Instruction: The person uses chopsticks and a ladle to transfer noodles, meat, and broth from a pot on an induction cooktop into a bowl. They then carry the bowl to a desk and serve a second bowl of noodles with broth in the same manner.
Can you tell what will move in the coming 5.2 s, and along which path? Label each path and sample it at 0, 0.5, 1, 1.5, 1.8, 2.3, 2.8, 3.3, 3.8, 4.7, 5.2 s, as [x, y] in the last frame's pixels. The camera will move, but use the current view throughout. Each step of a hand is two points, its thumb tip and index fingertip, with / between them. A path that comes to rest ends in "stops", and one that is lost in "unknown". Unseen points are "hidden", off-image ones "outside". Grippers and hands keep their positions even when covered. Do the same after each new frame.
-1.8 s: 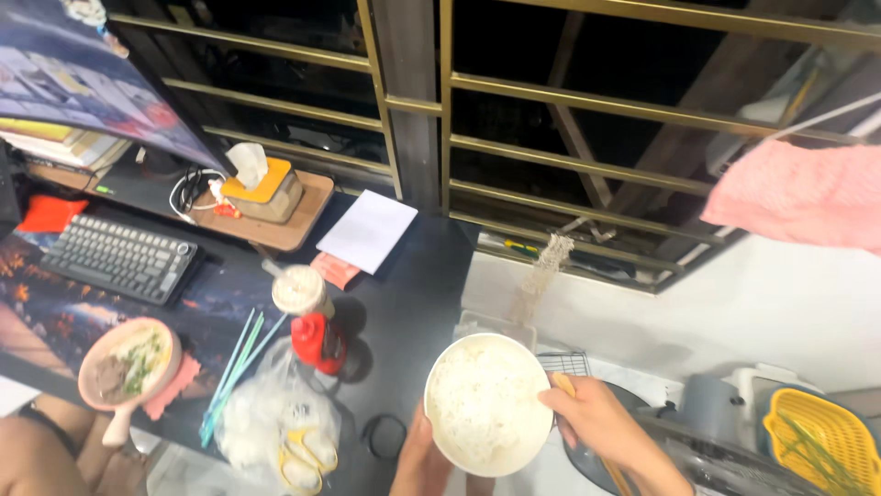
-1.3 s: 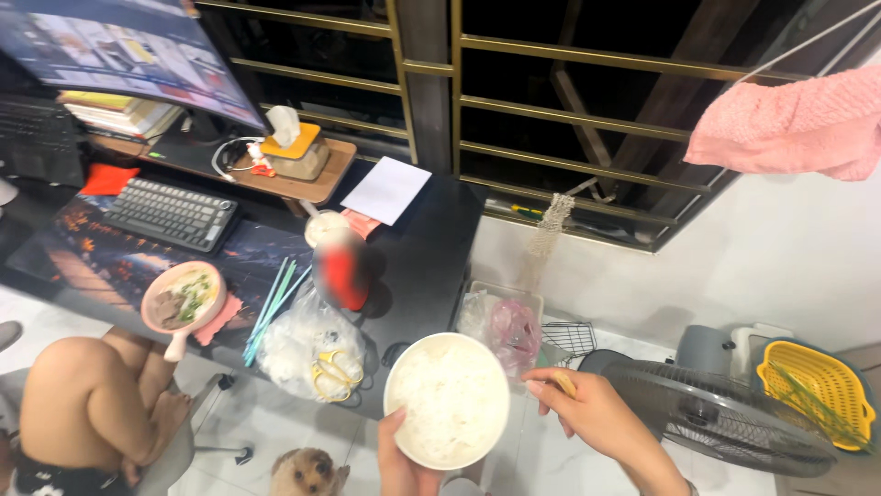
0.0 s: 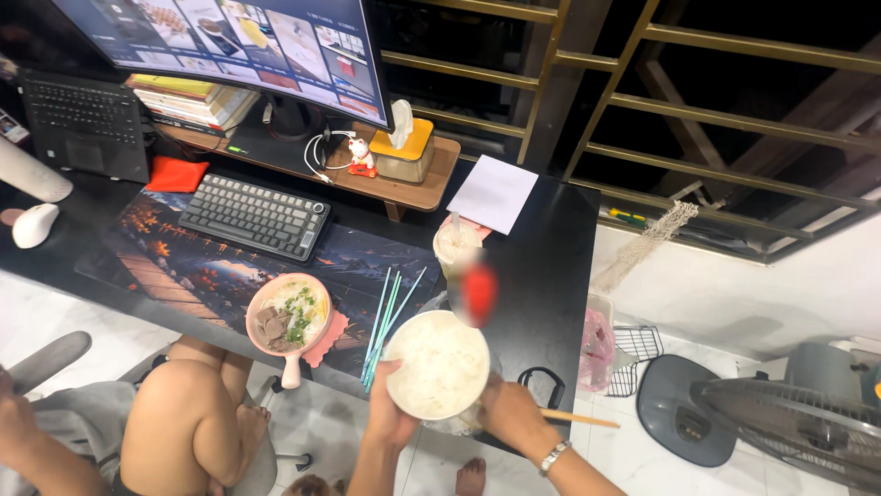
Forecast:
white bowl of noodles: [435, 365] [424, 418] [431, 387] [393, 436] [449, 456] [485, 453] [457, 445] [489, 468] [483, 462] [480, 451] [506, 416]
pair of wooden chopsticks: [553, 415] [654, 390] [652, 369] [624, 338] [609, 339] [489, 338] [436, 343] [500, 361] [503, 390] [575, 364] [651, 419]
yellow-handled scissors: hidden [535, 370] [536, 351] [530, 337] stops
clear plastic bag of noodles: [447, 413] [447, 413] [447, 413] [447, 413] [447, 413] [426, 369] [430, 375] [437, 371] stops
left hand: [396, 363]/[421, 346] [382, 413]/[420, 385] [394, 394]/[414, 368] [347, 427]/[367, 393] [401, 425]/[418, 390] [461, 436]/[466, 392] [423, 422]/[436, 401] [453, 471]/[472, 431] [450, 461]/[469, 428] [440, 442]/[460, 430] [452, 397]/[485, 385]
right hand: [486, 409]/[486, 398] [581, 380]/[568, 356] [567, 363]/[564, 339] [557, 342]/[550, 325] [543, 341]/[531, 333] [432, 370]/[382, 361] [424, 354]/[405, 347] [511, 330]/[513, 356] [502, 383]/[513, 391] [629, 343]/[614, 362] [715, 382]/[698, 419]

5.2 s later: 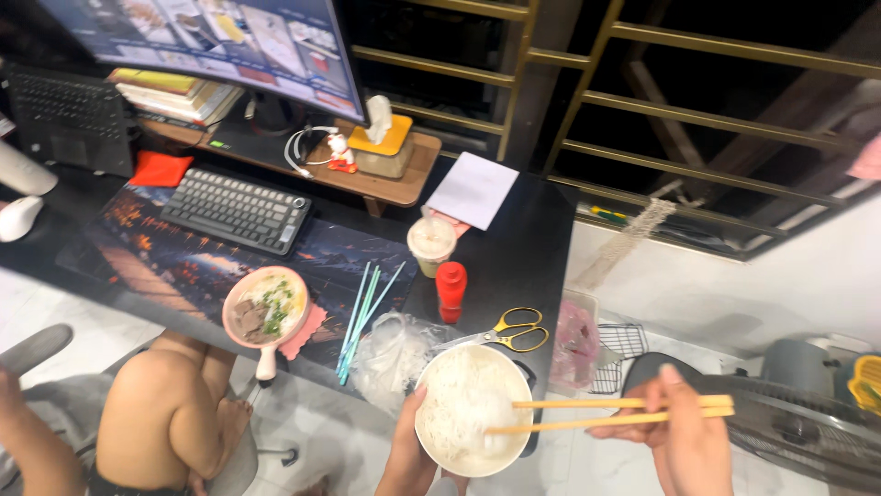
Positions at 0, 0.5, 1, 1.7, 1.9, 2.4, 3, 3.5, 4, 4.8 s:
white bowl of noodles: [474, 409] [569, 418] outside outside outside outside outside outside outside outside
pair of wooden chopsticks: [613, 412] [791, 493] outside outside outside outside outside outside outside outside
left hand: [420, 390]/[456, 379] [516, 380]/[536, 371] [718, 449]/[726, 430] outside outside outside outside outside outside outside
right hand: [674, 376]/[657, 412] outside outside unknown

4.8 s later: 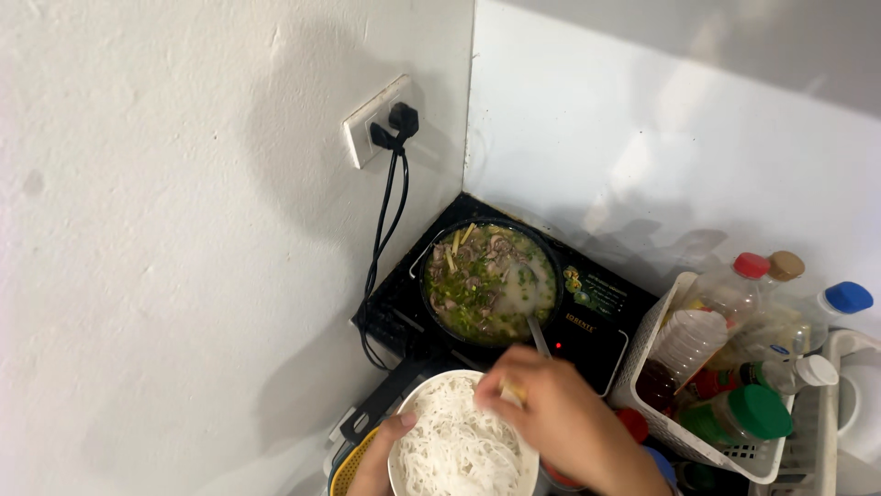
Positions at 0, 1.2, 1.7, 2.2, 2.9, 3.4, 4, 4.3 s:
white bowl of noodles: [461, 440] [387, 392] [368, 394] [360, 387] [373, 371] [371, 369] stops
pair of wooden chopsticks: [516, 393] [570, 369] [582, 416] [570, 387] [556, 412] [565, 413] [572, 388] [584, 383]
metal ladle: [533, 324] [542, 338] [533, 325] [529, 335] [514, 329] [507, 324] [530, 338] [546, 328]
left hand: [410, 411]/[445, 405] [339, 401]/[356, 382] [324, 405]/[332, 388] [323, 406]/[326, 387] [351, 396]/[348, 369] [349, 393]/[343, 369] stops
right hand: [481, 399]/[482, 389] [543, 363]/[564, 383] [554, 347]/[542, 368] [553, 361]/[542, 377] [531, 337]/[521, 356] [544, 343]/[533, 363] [552, 367]/[550, 389] [567, 359]/[565, 380]

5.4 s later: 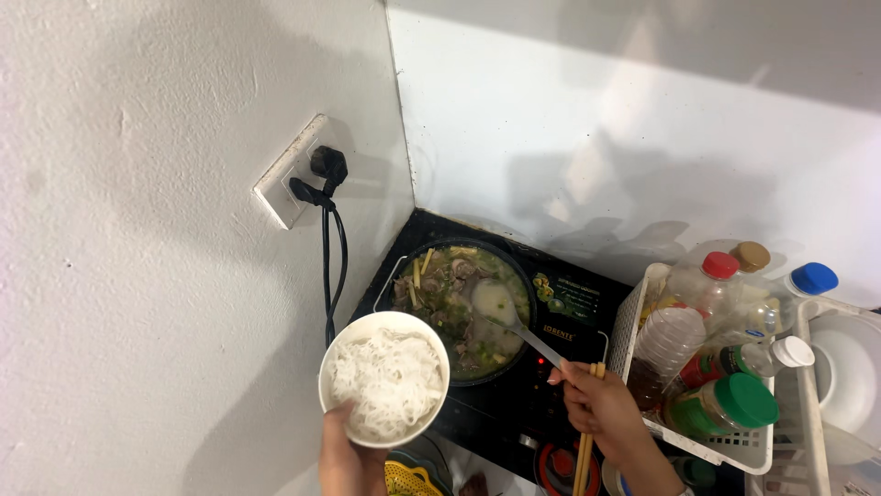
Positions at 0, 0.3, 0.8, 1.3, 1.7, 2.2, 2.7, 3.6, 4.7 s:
white bowl of noodles: [384, 379] [400, 361] [410, 353] [432, 331] [424, 327] [379, 343] [373, 352] [365, 360] [379, 359]
pair of wooden chopsticks: [588, 433] [597, 434] [603, 434] [604, 413] [613, 440] [602, 434] [590, 431] [572, 433] [580, 435]
metal ladle: [519, 328] [523, 324] [520, 322] [499, 335] [513, 317] [537, 326] [527, 323] [503, 340] [514, 330]
left hand: [347, 402]/[352, 387] [357, 379]/[372, 369] [370, 363]/[379, 359] [391, 345]/[405, 337] [384, 347]/[392, 341] [342, 370]/[349, 357] [336, 381]/[340, 366] [329, 390]/[332, 373] [341, 385]/[346, 370]
right hand: [569, 361]/[557, 381] [578, 360]/[566, 379] [583, 359]/[570, 380] [555, 386]/[554, 408] [579, 369]/[564, 396] [567, 365]/[557, 381] [551, 360]/[544, 380] [534, 365]/[525, 387] [560, 362]/[551, 381]

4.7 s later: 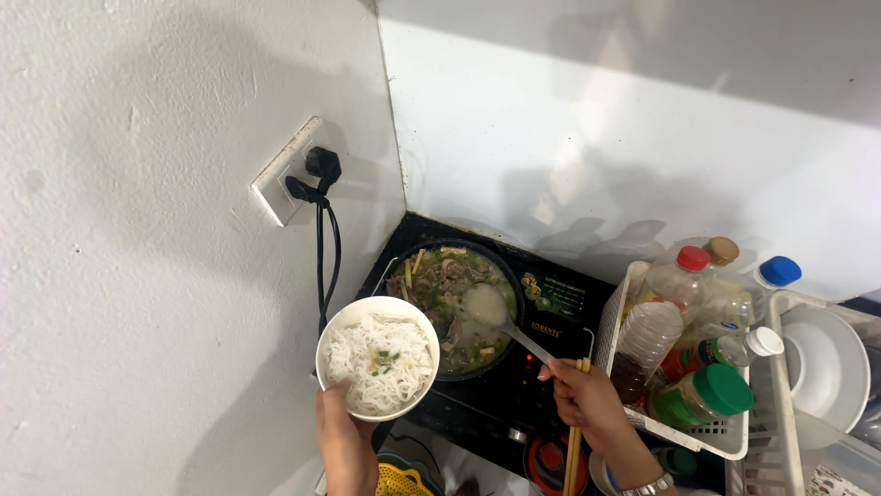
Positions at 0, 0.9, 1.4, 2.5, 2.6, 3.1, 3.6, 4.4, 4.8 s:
white bowl of noodles: [377, 358] [409, 340] [429, 332] [387, 337] [384, 337] [385, 341] [388, 339] [392, 339] [399, 336]
pair of wooden chopsticks: [575, 430] [598, 438] [605, 443] [600, 437] [599, 433] [576, 433] [584, 433] [594, 434] [601, 431]
metal ladle: [509, 328] [521, 327] [501, 333] [531, 329] [529, 332] [511, 335] [514, 328] [515, 327] [515, 321]
left hand: [340, 384]/[345, 370] [371, 357]/[366, 346] [395, 346]/[388, 338] [355, 364]/[361, 349] [352, 366]/[357, 351] [353, 368]/[358, 352] [356, 367]/[362, 352] [360, 365]/[363, 351] [369, 358]/[357, 347]
right hand: [555, 358]/[547, 377] [577, 362]/[566, 381] [566, 369]/[556, 402] [562, 360]/[553, 384] [556, 365]/[550, 384] [551, 362]/[543, 382] [561, 360]/[552, 379] [570, 359]/[559, 379] [575, 353]/[564, 374]

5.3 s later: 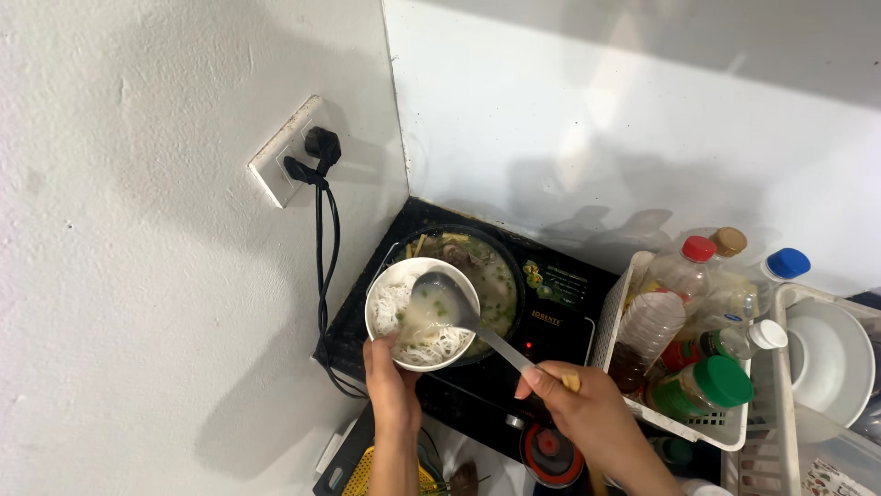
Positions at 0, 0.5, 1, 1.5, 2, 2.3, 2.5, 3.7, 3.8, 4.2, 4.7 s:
white bowl of noodles: [421, 314] [405, 321] [379, 330] [380, 333] [377, 335] [383, 336] [385, 336] [409, 327] [409, 327] [405, 329] [388, 334]
pair of wooden chopsticks: [586, 434] [585, 425] [584, 432] [577, 431] [569, 432] [574, 431] [576, 432] [579, 442] [569, 407] [587, 436] [593, 431]
metal ladle: [476, 325] [502, 302] [518, 321] [514, 325] [509, 325] [509, 323] [508, 319] [469, 340] [470, 337] [489, 309] [529, 315]
left hand: [386, 336]/[392, 324] [372, 346]/[378, 334] [350, 359]/[355, 346] [350, 362]/[355, 348] [347, 365]/[352, 350] [350, 363]/[357, 349] [352, 362]/[358, 350] [375, 351]/[378, 338] [374, 351]/[379, 340] [371, 354]/[380, 340] [357, 360]/[359, 347]
right hand: [533, 369]/[525, 398] [560, 344]/[541, 368] [549, 352]/[539, 373] [544, 356]/[534, 375] [550, 355]/[540, 374] [554, 355]/[543, 374] [559, 354]/[546, 373] [526, 380]/[519, 412] [524, 387]/[522, 410] [544, 363]/[533, 382] [557, 351]/[544, 370]

